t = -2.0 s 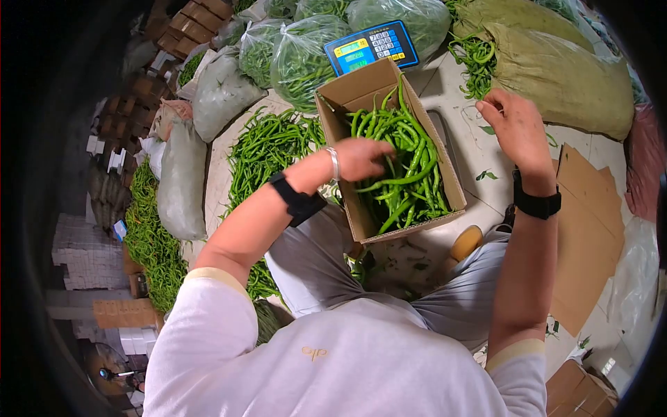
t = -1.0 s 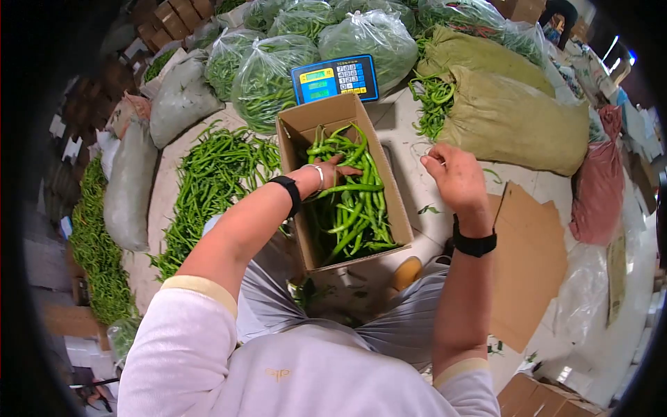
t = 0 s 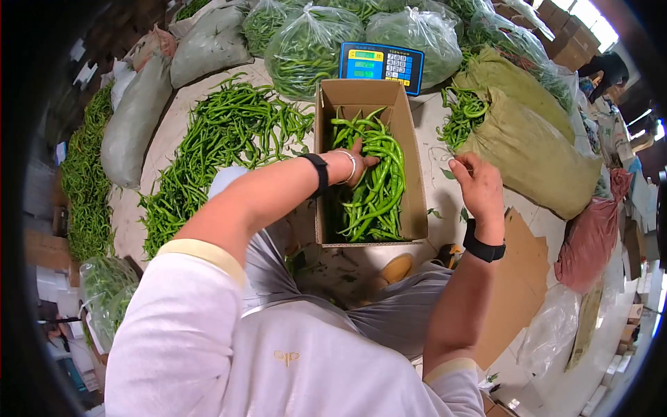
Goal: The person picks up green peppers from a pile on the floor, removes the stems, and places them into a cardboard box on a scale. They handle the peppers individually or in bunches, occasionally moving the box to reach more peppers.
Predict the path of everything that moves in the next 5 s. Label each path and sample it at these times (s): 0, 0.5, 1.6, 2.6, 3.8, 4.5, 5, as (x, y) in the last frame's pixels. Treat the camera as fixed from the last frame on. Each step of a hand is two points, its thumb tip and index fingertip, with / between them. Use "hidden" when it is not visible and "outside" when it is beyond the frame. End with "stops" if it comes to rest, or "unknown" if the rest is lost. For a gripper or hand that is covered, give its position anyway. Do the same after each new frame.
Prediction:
left hand: (352, 184)/(376, 162) (354, 226)/(378, 209) (353, 192)/(399, 174) (315, 158)/(323, 150) (345, 195)/(348, 193) (326, 239)/(330, 234) (212, 170)/(216, 163)
right hand: (454, 164)/(460, 166) (454, 168)/(460, 168) (456, 178)/(463, 172) (342, 206)/(342, 206) (363, 194)/(366, 195) (515, 204)/(527, 191) (462, 188)/(484, 168)

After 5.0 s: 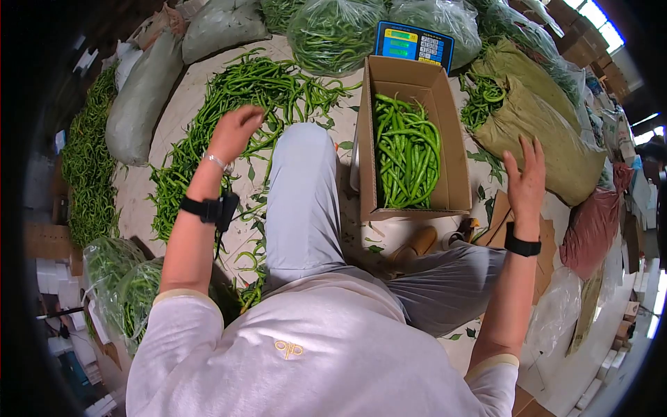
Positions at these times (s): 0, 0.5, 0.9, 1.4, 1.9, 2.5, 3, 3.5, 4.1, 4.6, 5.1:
bunch of long green peppers: hidden hidden hidden hidden (293, 102) (293, 103) (228, 86) (330, 38) (421, 122) (413, 210) (399, 202)
left hand: (263, 124)/(265, 119) (278, 229)/(280, 225) (281, 135)/(279, 136) (322, 93)/(293, 87) (300, 116)/(281, 100) (291, 114)/(284, 113) (226, 92)/(236, 81) (291, 77)/(323, 38) (377, 156)/(419, 115) (364, 229)/(425, 201) (350, 222)/(398, 198)
right hand: (508, 154)/(524, 140) (382, 131)/(387, 103) (390, 142)/(390, 122) unknown

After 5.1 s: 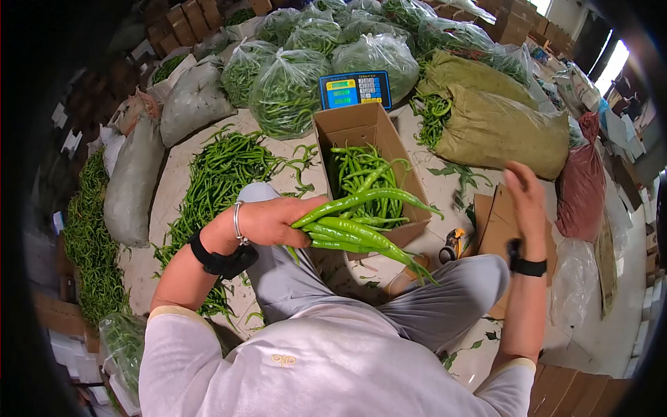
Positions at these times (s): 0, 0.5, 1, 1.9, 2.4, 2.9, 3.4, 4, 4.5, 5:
bunch of long green peppers: (356, 227) (360, 256) (357, 290) (375, 184) (375, 184) (375, 184) (375, 184) (375, 184) (375, 184) hidden
left hand: (306, 246)/(340, 220) (302, 268)/(337, 247) (293, 283)/(330, 265) (360, 159)/(339, 144) (327, 166)/(331, 156) (361, 201)/(358, 199) (356, 172)/(358, 168) (356, 164)/(359, 157) (276, 97)/(277, 91) (260, 355)/(261, 356)
right hand: (506, 177)/(507, 168) (431, 205)/(434, 211) (494, 266)/(492, 270) (512, 184)/(516, 177) (519, 154)/(523, 150) (478, 147)/(479, 146) (482, 151)/(482, 153) (471, 148)/(471, 149) (472, 152)/(473, 152) (429, 169)/(439, 158)

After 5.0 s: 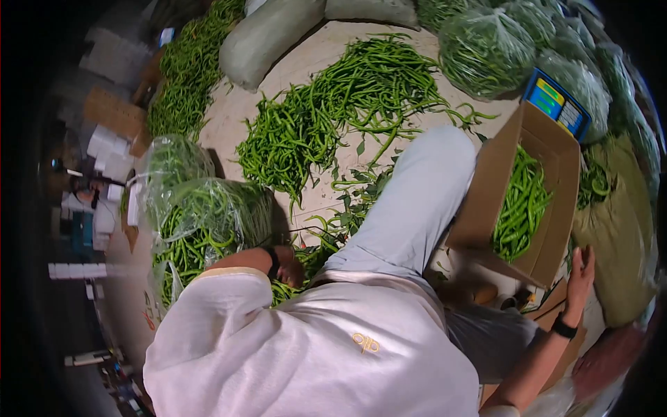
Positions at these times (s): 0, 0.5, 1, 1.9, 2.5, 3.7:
left hand: (301, 266)/(300, 267) (354, 158)/(352, 150) (381, 127)/(383, 124) (378, 118)/(365, 112) (371, 128)/(364, 118) (401, 101)/(391, 85)
right hand: (579, 251)/(589, 246) (551, 250)/(567, 245) (543, 230)/(558, 238) (547, 248)/(567, 244) (546, 251)/(564, 244) (544, 228)/(565, 229)

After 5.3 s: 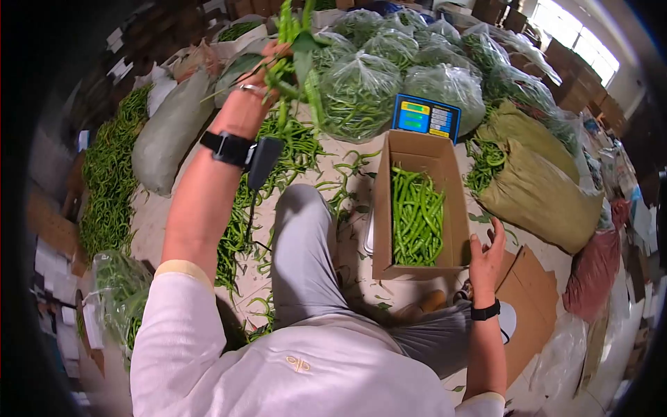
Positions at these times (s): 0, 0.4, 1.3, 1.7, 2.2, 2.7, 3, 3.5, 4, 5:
leafy bunch of green peppers: (292, 54) (428, 106) (429, 189) stops
thin green pepper with stem: hidden hidden (445, 240) (445, 240) (466, 237) (472, 246) (469, 222) (455, 208) (459, 208) (440, 211)
long light green pepper: hidden hidden hidden hidden hidden hidden hidden hidden (429, 143) (431, 158)
left hand: (276, 57)/(290, 45) (436, 62)/(439, 68) (410, 173)/(411, 169) (418, 181)/(420, 176) (460, 246)/(463, 238) (455, 242)/(456, 235) (455, 224)/(457, 217) (440, 203)/(438, 196) (449, 206)/(445, 201) (426, 205)/(430, 195)
right hand: (478, 238)/(495, 221) (520, 269)/(522, 260) (507, 264)/(507, 257) (460, 241)/(464, 227) (476, 243)/(480, 240) (490, 254)/(490, 266) (490, 225)/(487, 239) (470, 211)/(475, 213) (484, 205)/(489, 208) (434, 131)/(440, 138)

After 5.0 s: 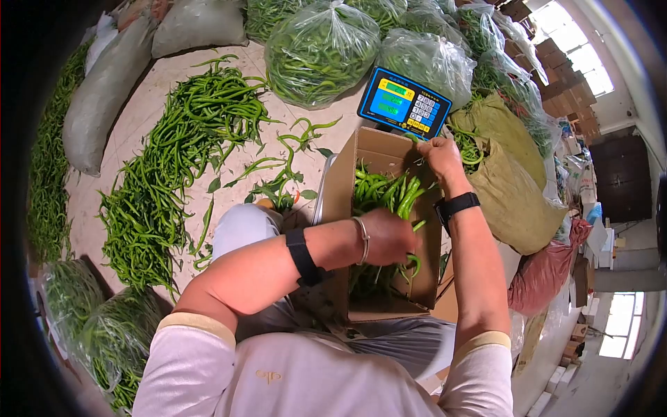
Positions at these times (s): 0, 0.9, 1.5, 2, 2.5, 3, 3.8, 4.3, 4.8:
long light green pepper: (413, 183) (392, 189) (388, 185) (457, 248) (459, 234) (424, 226) (440, 175) (425, 183) hidden
long hooked green pepper: hidden hidden hidden hidden hidden hidden (414, 254) (446, 273) (454, 229)
left hand: (399, 258)/(406, 244) (427, 225)/(429, 221) (435, 209)/(432, 203) (469, 267)/(482, 249) (465, 250)/(463, 233) (448, 241)/(467, 229) (444, 187)/(458, 163) (430, 195)/(450, 178) (447, 250)/(454, 237)
right hand: (424, 142)/(428, 152) (458, 240)/(472, 245) (484, 249)/(497, 256) (533, 256)/(517, 262) (531, 262)/(512, 272) (478, 267)/(484, 277) (436, 267)/(436, 252) (481, 296)/(482, 277) (472, 274)/(480, 259)

